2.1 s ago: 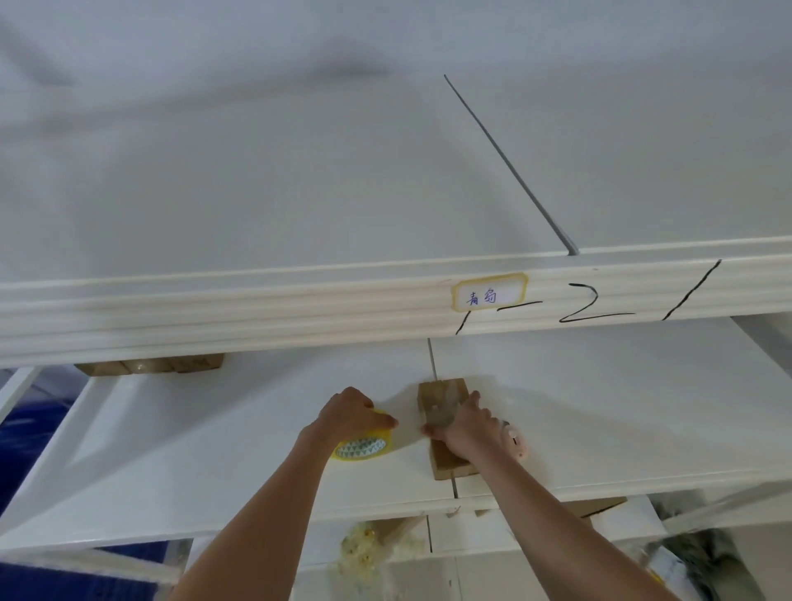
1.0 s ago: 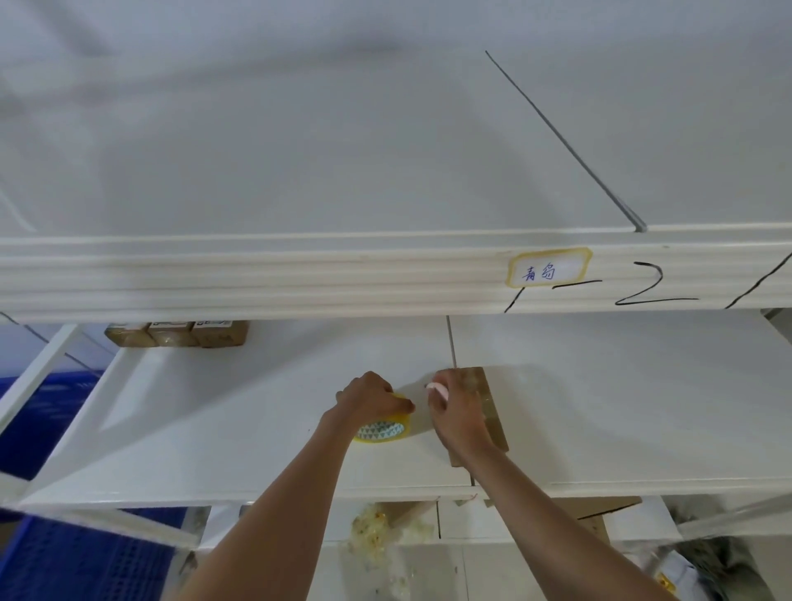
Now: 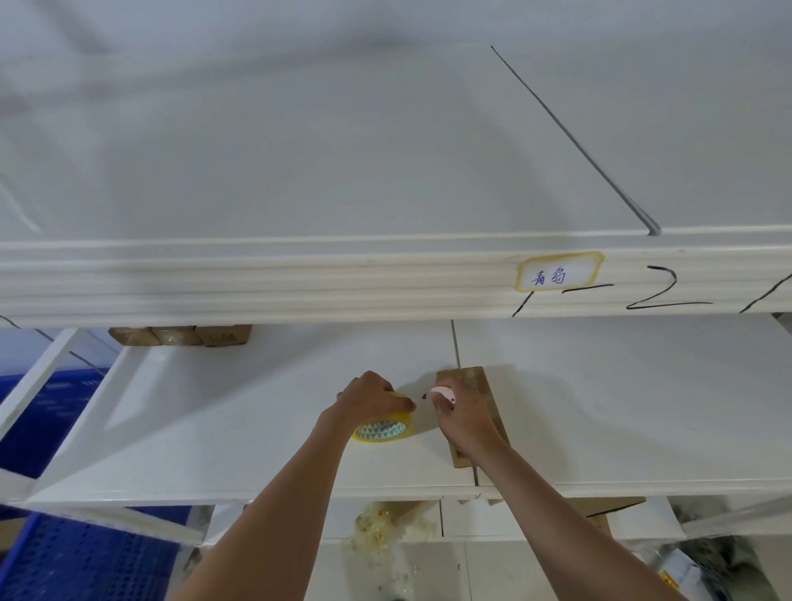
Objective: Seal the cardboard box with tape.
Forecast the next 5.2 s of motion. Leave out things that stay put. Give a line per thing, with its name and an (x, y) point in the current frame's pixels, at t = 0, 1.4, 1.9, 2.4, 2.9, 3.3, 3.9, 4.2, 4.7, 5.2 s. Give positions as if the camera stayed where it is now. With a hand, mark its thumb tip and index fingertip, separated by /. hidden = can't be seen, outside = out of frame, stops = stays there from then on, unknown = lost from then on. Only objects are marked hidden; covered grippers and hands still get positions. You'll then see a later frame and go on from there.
small pink box cutter: (442, 395) (442, 399) (441, 400) (441, 404) (441, 406) (442, 407) (452, 402) (499, 374) (537, 414) (544, 417)
left hand: (414, 403)/(394, 408) (413, 404)/(393, 409) (413, 404)/(396, 406) (415, 401)/(414, 401) (416, 401)/(416, 404) (418, 401)/(416, 404) (408, 397)/(412, 397) (404, 403)/(411, 398) (404, 393)/(409, 385) (409, 391)/(415, 383)
right hand: (433, 393)/(432, 387) (432, 397)/(429, 398) (432, 399)/(427, 403) (432, 401)/(425, 403) (434, 402)/(428, 413) (435, 402)/(430, 414) (443, 401)/(435, 402) (491, 368)/(493, 375) (532, 406)/(541, 416) (418, 384)/(424, 403)

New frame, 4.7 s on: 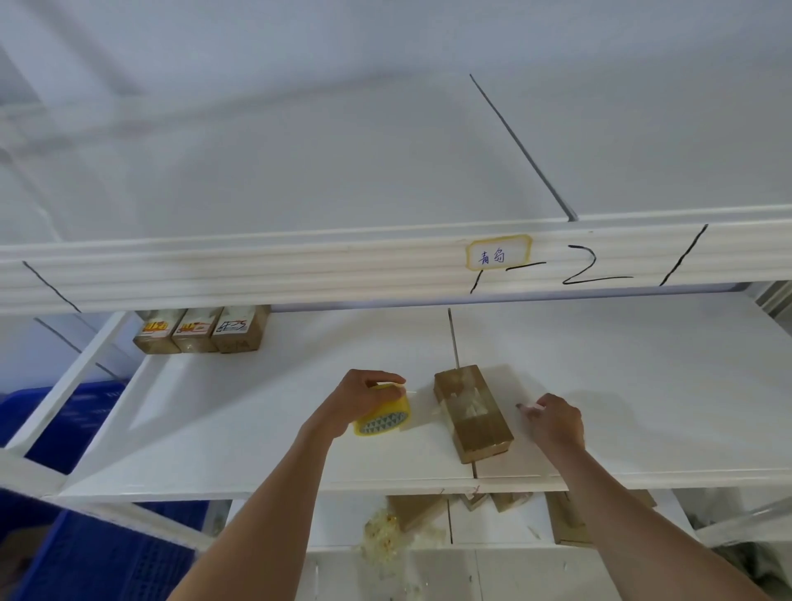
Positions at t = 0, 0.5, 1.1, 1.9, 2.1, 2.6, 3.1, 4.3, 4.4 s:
yellow tape roll: (381, 414) (391, 418) (371, 437) (308, 461) (301, 463) (305, 463) (314, 461) (325, 450) (327, 449)
left hand: (402, 388)/(407, 381) (407, 386)/(412, 378) (389, 399)/(390, 392) (333, 430)/(335, 421) (333, 438)/(333, 424) (340, 450)/(343, 430) (346, 452)/(349, 432) (356, 431)/(347, 400) (359, 428)/(350, 401)
right hand: (527, 402)/(536, 412) (415, 379)/(422, 398) (396, 411)/(398, 407) (332, 429)/(332, 444) (332, 442)/(336, 450) (341, 437)/(354, 436) (349, 437)/(359, 437) (355, 422)/(357, 421) (358, 419)/(359, 420)

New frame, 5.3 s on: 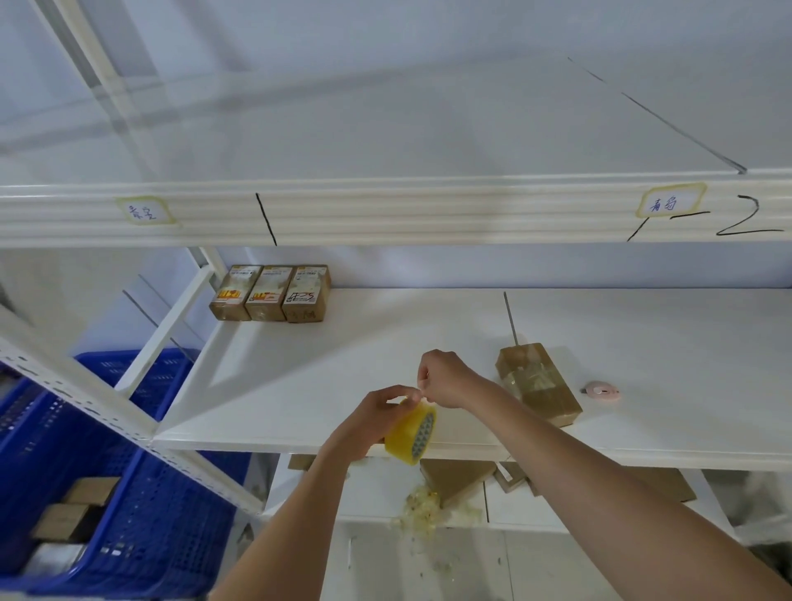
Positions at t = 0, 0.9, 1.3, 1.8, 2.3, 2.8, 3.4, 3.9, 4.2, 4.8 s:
yellow tape roll: (411, 432) (410, 502) (407, 501) (406, 491) stops
left hand: (419, 395)/(424, 394) (415, 454)/(395, 470) (413, 455)/(398, 477) (413, 454)/(404, 478) (398, 464)/(378, 489) (491, 393)/(477, 394) (513, 385)/(507, 393) (513, 387)/(512, 402) (513, 388)/(515, 404) (504, 394)/(502, 398)
right hand: (426, 383)/(423, 385) (414, 427)/(408, 430) (417, 425)/(410, 427) (411, 427)/(417, 412) (431, 415)/(437, 419) (537, 369)/(540, 355) (535, 382)/(550, 380) stops

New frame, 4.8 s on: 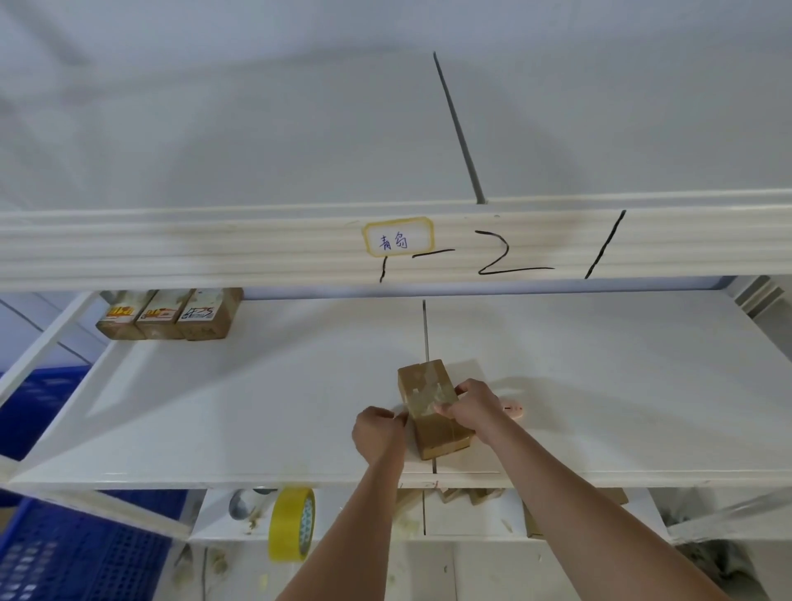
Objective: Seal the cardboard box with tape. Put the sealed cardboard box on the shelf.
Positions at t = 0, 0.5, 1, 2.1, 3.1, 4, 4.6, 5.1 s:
small brown cardboard box: (434, 408) (433, 408) (404, 382) (308, 371) (250, 401) (227, 385) (232, 340) (231, 311)
left hand: (403, 415)/(401, 420) (405, 403)/(414, 410) (394, 378)/(384, 390) (302, 379)/(306, 375) (230, 404)/(228, 388) (209, 419)/(223, 384) (210, 376)/(224, 339) (212, 346)/(222, 311)
right hand: (433, 402)/(454, 394) (434, 405)/(448, 408) (399, 380)/(413, 382) (325, 367)/(347, 368) (260, 377)/(263, 400) (233, 407)/(236, 389) (239, 371)/(247, 337) (242, 340)/(251, 310)

